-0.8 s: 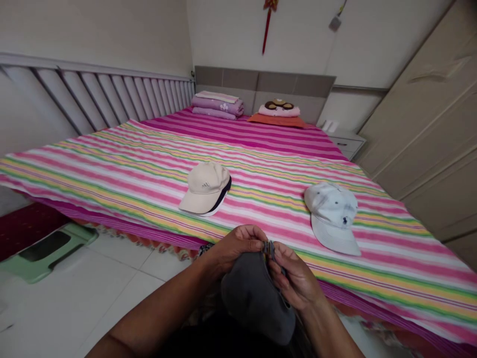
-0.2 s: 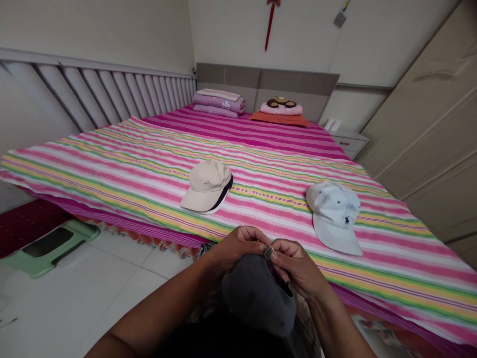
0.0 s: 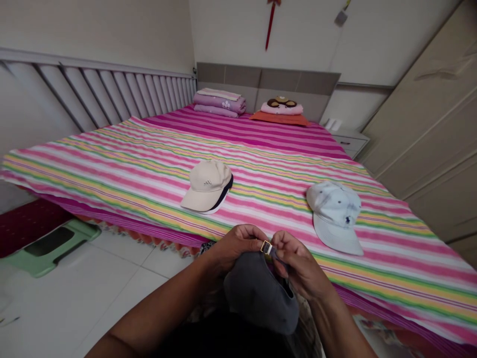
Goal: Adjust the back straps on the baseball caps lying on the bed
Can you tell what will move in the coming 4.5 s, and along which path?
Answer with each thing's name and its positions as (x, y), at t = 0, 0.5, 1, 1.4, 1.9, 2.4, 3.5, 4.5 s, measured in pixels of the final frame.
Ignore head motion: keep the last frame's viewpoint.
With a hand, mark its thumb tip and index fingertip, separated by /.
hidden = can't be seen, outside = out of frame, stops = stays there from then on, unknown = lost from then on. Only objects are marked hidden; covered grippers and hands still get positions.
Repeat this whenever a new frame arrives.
dark gray baseball cap: (259, 290) (262, 289) (260, 289) (259, 290) (262, 288) (266, 280) (257, 291) (261, 285)
left hand: (266, 246)/(265, 241) (265, 246)/(263, 245) (268, 245)/(261, 250) (263, 244)/(257, 247) (261, 243)/(255, 244) (270, 251)/(271, 245) (264, 252)/(259, 253) (263, 252)/(259, 252)
right hand: (273, 250)/(275, 249) (271, 250)/(280, 248) (264, 256)/(266, 248) (266, 257)/(264, 247) (264, 254)/(267, 250) (279, 240)/(281, 241) (275, 244)/(273, 244) (268, 243)/(269, 248)

